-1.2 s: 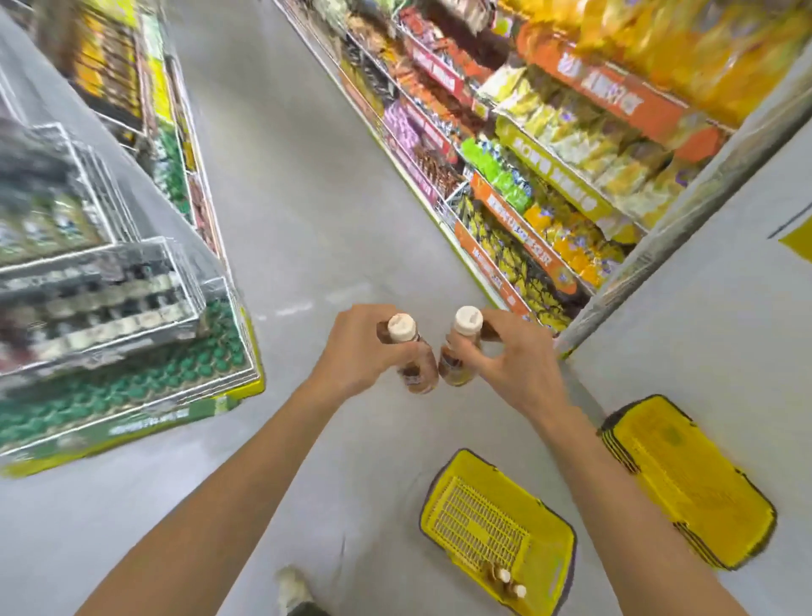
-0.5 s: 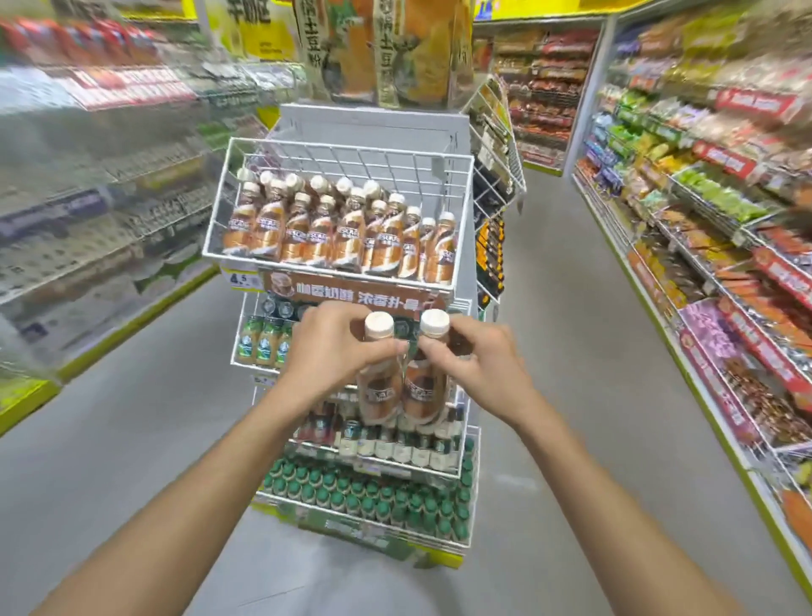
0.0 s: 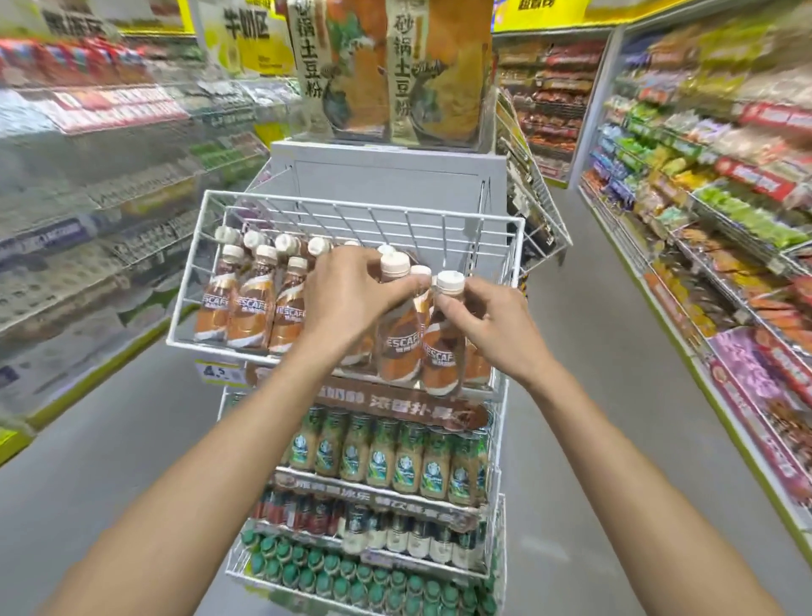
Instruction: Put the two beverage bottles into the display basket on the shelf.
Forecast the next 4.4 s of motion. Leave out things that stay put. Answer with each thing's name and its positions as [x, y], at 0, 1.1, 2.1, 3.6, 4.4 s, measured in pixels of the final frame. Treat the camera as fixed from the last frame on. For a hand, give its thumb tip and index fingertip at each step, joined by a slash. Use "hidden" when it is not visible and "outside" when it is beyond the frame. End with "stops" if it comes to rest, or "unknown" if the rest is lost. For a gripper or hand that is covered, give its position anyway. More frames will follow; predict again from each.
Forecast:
brown Nescafe bottle with white cap: [398, 321] [346, 302] [317, 307] hidden hidden
brown Nescafe bottle with white cap: [444, 337] [459, 330] [466, 332] hidden hidden
left hand: [433, 273]/[387, 294] [380, 265]/[345, 278] [353, 278]/[311, 287] unknown
right hand: [439, 295]/[441, 305] [445, 306]/[453, 314] [456, 308]/[474, 293] unknown

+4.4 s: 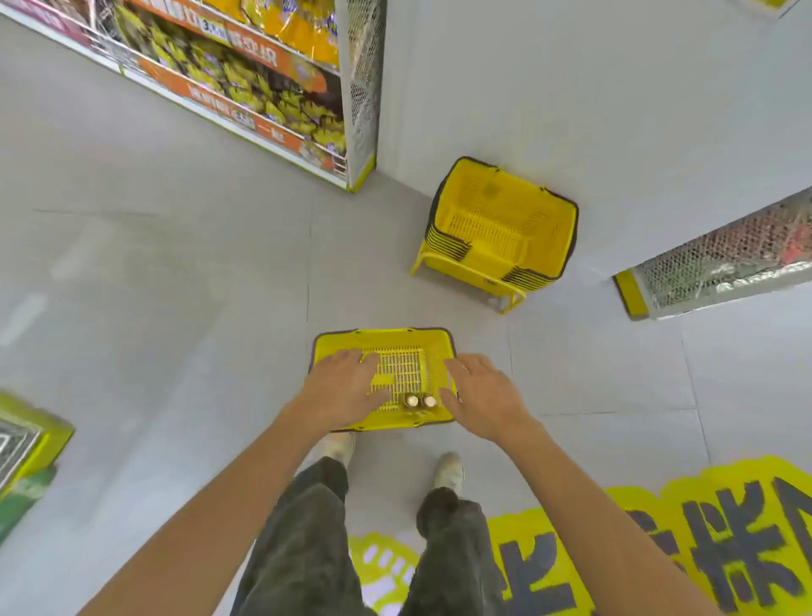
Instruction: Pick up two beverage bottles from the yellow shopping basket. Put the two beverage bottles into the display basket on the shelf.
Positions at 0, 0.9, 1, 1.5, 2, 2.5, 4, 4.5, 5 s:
brown Nescafe bottle with white cap: [411, 401] [411, 397] [407, 399] [101, 549] hidden hidden hidden hidden hidden
brown Nescafe bottle with white cap: [429, 401] [426, 395] [425, 396] [159, 516] hidden hidden hidden hidden hidden
left hand: [390, 387]/[372, 358] [416, 403]/[413, 397] [413, 405]/[409, 398] [102, 572]/[68, 553] unknown
right hand: [443, 386]/[450, 360] [426, 399]/[426, 394] [422, 399]/[423, 392] [165, 511]/[155, 468] unknown

